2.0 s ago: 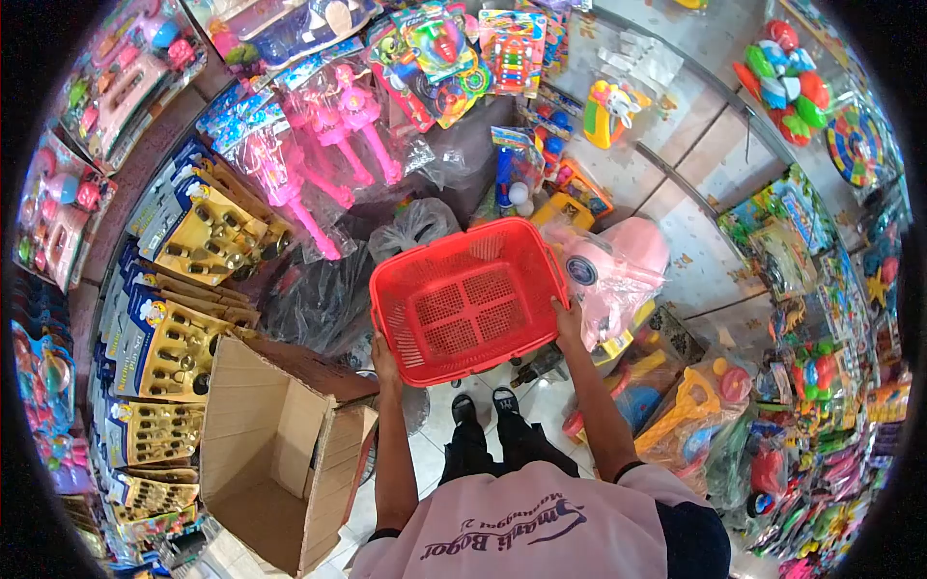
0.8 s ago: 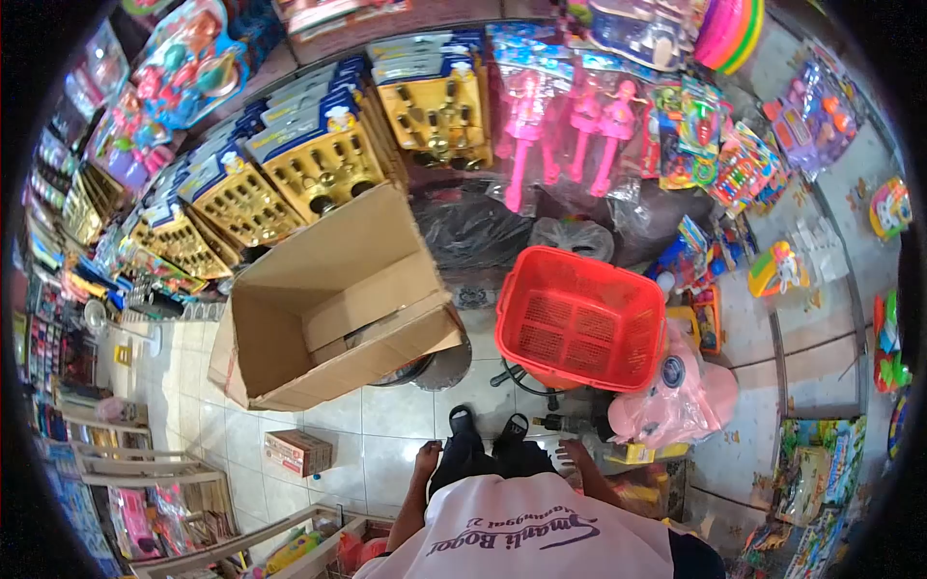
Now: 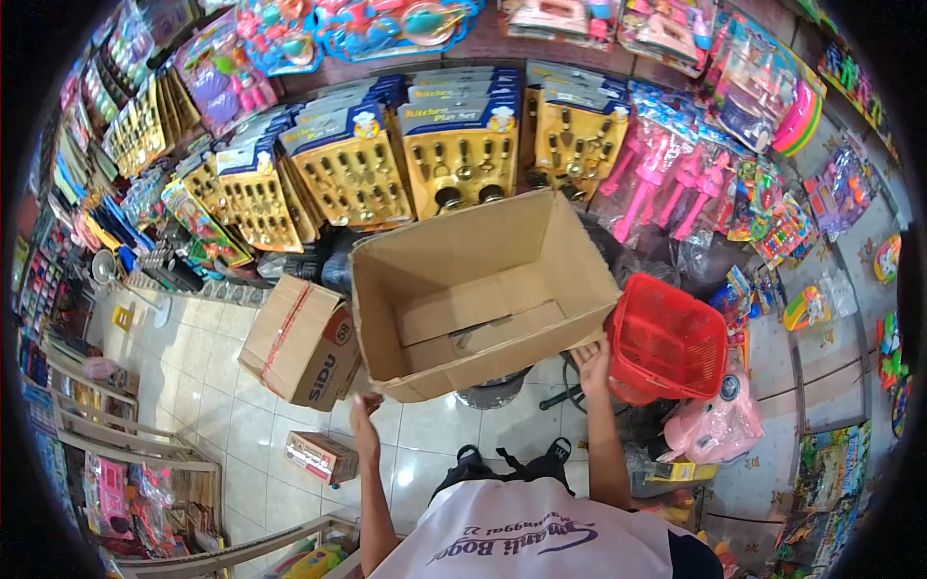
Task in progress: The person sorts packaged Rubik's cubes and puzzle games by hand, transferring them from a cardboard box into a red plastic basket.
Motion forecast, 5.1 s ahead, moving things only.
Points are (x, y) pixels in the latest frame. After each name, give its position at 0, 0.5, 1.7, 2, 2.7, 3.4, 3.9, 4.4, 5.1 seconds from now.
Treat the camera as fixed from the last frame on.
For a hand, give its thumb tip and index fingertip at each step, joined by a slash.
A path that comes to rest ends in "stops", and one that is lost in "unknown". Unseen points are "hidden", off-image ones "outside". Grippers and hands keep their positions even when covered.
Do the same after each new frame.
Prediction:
empty open cardboard box: (478, 297) (480, 325) (471, 284) (475, 299) (473, 279) (481, 285) (477, 290) (409, 312) (266, 450)
left hand: (356, 398)/(377, 397) (365, 388)/(369, 376) (363, 292)/(349, 281) (353, 234)/(364, 245) (356, 236)/(355, 224) (362, 288)/(346, 270) (365, 313)/(368, 325) (293, 366)/(305, 378) (222, 521)/(226, 515)
right hand: (606, 336)/(593, 328) (642, 348)/(638, 329) (561, 207)/(570, 194) (545, 183)/(552, 191) (546, 184)/(542, 168) (579, 219)/(577, 199) (578, 257)/(573, 250) (522, 245)/(518, 243) (291, 377)/(292, 367)

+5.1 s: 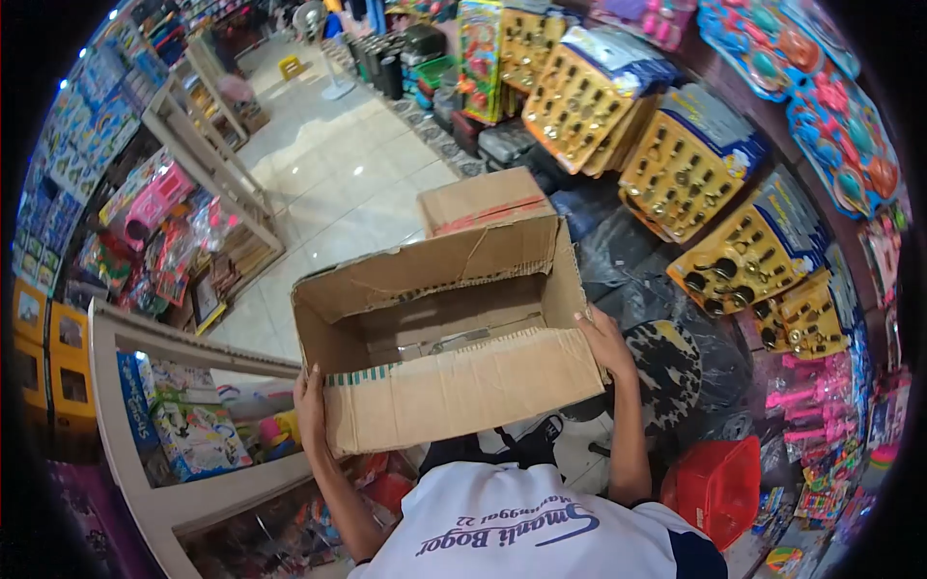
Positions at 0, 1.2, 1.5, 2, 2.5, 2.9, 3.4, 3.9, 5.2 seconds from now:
empty open cardboard box: (446, 336) (386, 323) (389, 323) (378, 315) (374, 316) (359, 304) stops
left hand: (316, 367)/(321, 359) (313, 289)/(311, 282) (330, 292)/(323, 281) (328, 320)/(306, 308) (362, 347)/(342, 333) (334, 333)/(315, 319) (356, 358)/(341, 351) (367, 389)/(368, 388) (447, 306)/(448, 307)
right hand: (580, 316)/(577, 302) (447, 334)/(452, 337) (443, 339)/(447, 340) (444, 317)/(461, 310) (438, 305)/(445, 294) (418, 307)/(420, 300) (411, 319)/(423, 311) (449, 344)/(453, 346) (552, 301)/(550, 302)

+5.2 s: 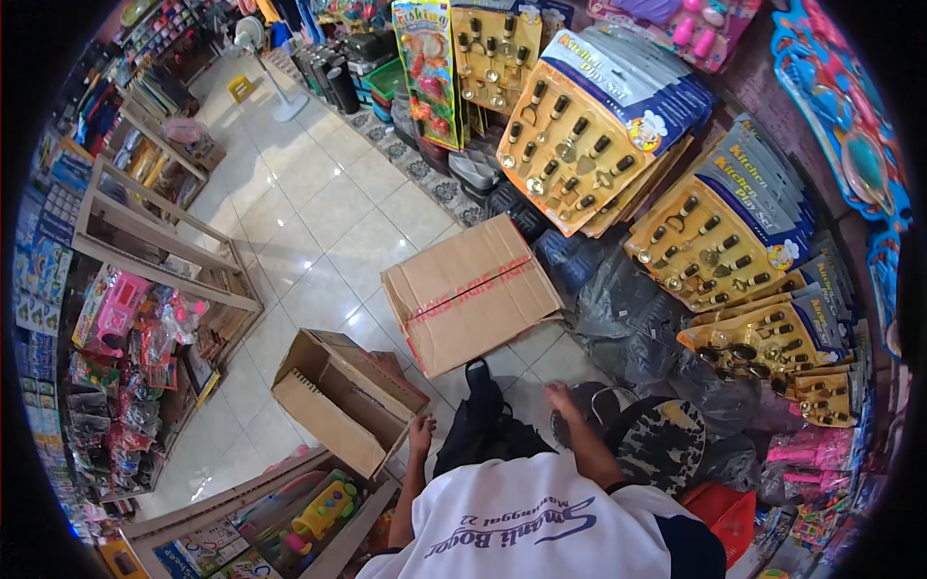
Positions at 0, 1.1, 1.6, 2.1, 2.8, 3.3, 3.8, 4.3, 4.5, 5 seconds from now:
SIDU cardboard box with red tape: (471, 294) (469, 301) (473, 308) (476, 324) (508, 355) (590, 407) (699, 467) (702, 477) stops
left hand: (433, 420)/(434, 417) (406, 307)/(409, 310) (407, 319)/(411, 321) (387, 326)/(393, 331) (411, 336)/(416, 347) (473, 388)/(476, 399) (666, 452)/(649, 450) (719, 421)/(696, 416) (731, 424)/(710, 412) (724, 431)/(715, 407)
right hand: (547, 386)/(545, 386) (524, 256)/(527, 256) (534, 264)/(537, 267) (574, 287)/(569, 289) (620, 375)/(609, 379) (707, 452)/(690, 453) (767, 530)/(753, 522) (746, 537)/(732, 536) (745, 537)/(732, 538) (740, 541)/(733, 532)

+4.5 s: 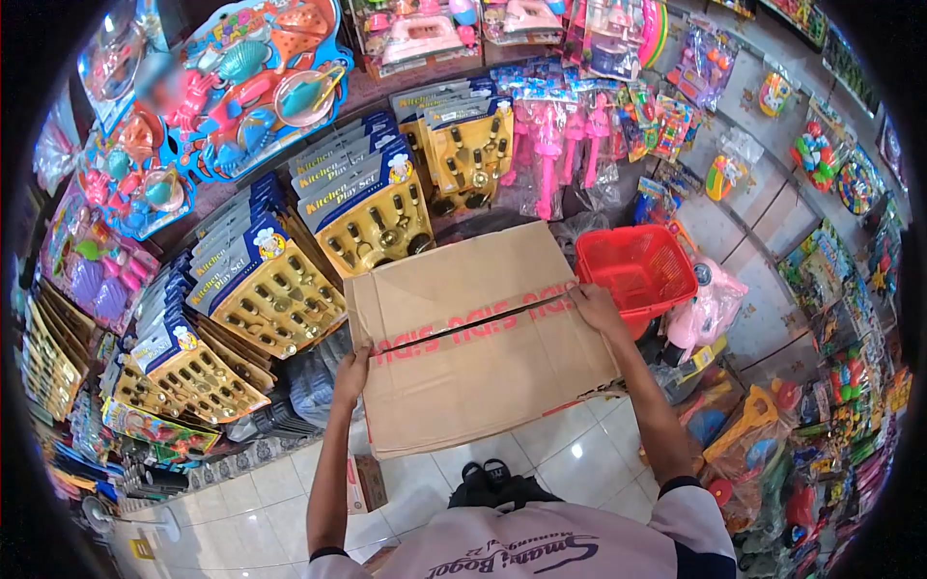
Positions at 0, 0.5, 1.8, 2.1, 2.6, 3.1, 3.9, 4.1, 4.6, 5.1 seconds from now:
SIDU cardboard box with red tape: (478, 333) (474, 346) (490, 335) (500, 343) (512, 358) (515, 391) (530, 441) (527, 433) (521, 419) (515, 399)
left hand: (365, 343)/(367, 354) (363, 356)/(364, 348) (364, 406)/(380, 390) (372, 419)/(384, 400) (402, 442)/(390, 422) (413, 464)/(382, 438) (428, 526)/(429, 514) (419, 530)/(432, 513) (461, 490)/(443, 469) (464, 475)/(450, 469)
right hand: (569, 285)/(576, 298) (571, 293)/(568, 296) (620, 347)/(600, 340) (626, 336)/(601, 334) (620, 339)/(618, 321) (641, 340)/(646, 318) (670, 458)/(652, 431) (647, 459)/(643, 426) (616, 438)/(620, 408) (591, 431)/(596, 415)

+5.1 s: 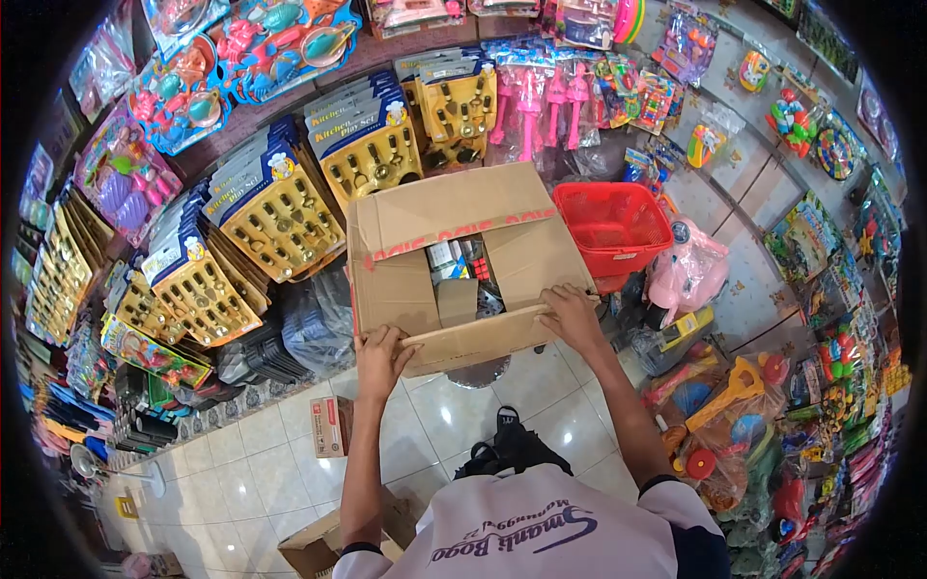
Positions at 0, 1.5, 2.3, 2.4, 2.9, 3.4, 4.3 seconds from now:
SIDU cardboard box with red tape: (466, 272) (463, 207) (460, 246) (460, 248) (460, 241) (450, 236) (448, 233)
left hand: (416, 347)/(404, 339) (359, 180)/(343, 156) (398, 204)/(390, 191) (396, 206)/(389, 195) (389, 202)/(376, 196) (376, 196)/(361, 189) (430, 269)/(417, 258)
right hand: (542, 319)/(546, 300) (519, 126)/(527, 102) (484, 167)/(488, 158) (486, 178)/(491, 167) (473, 165)/(481, 159) (452, 155)/(457, 148) (483, 223)/(468, 210)

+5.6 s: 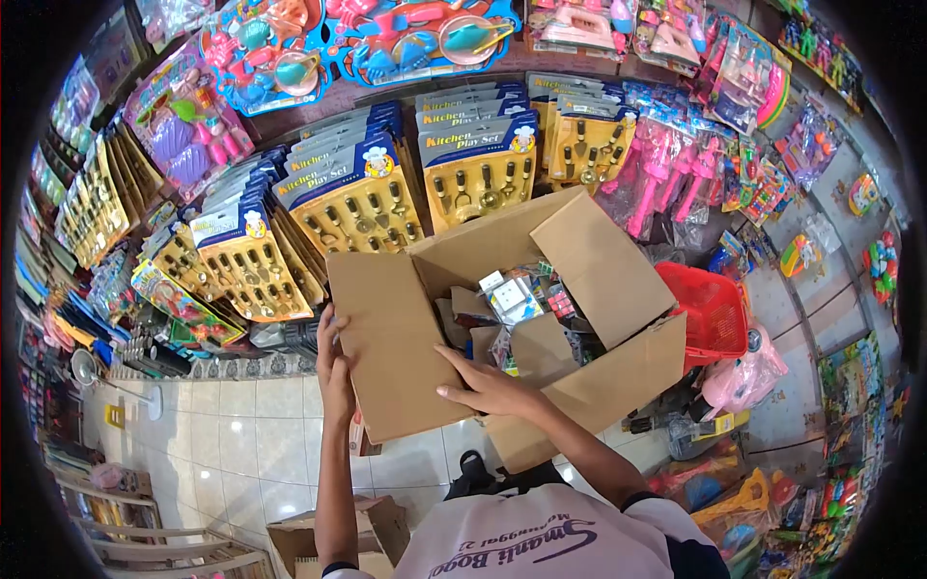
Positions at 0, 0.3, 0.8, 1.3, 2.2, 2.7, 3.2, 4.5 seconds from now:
SIDU cardboard box with red tape: (521, 321) (515, 317) (535, 317) (534, 318) (550, 316) (577, 301) (636, 277) (619, 290)
left hand: (351, 358)/(350, 322) (377, 378)/(374, 352) (426, 343)/(421, 318) (427, 345)/(422, 320) (578, 331)/(567, 314) (613, 322)/(589, 305) (673, 260)/(651, 236) (679, 294)/(673, 277)
right hand: (442, 392)/(441, 343) (429, 393)/(430, 345) (436, 369)/(438, 320) (432, 370)/(438, 322) (656, 314)/(669, 288) (663, 314)/(672, 283) (694, 298)/(681, 280) (679, 343)/(681, 300)

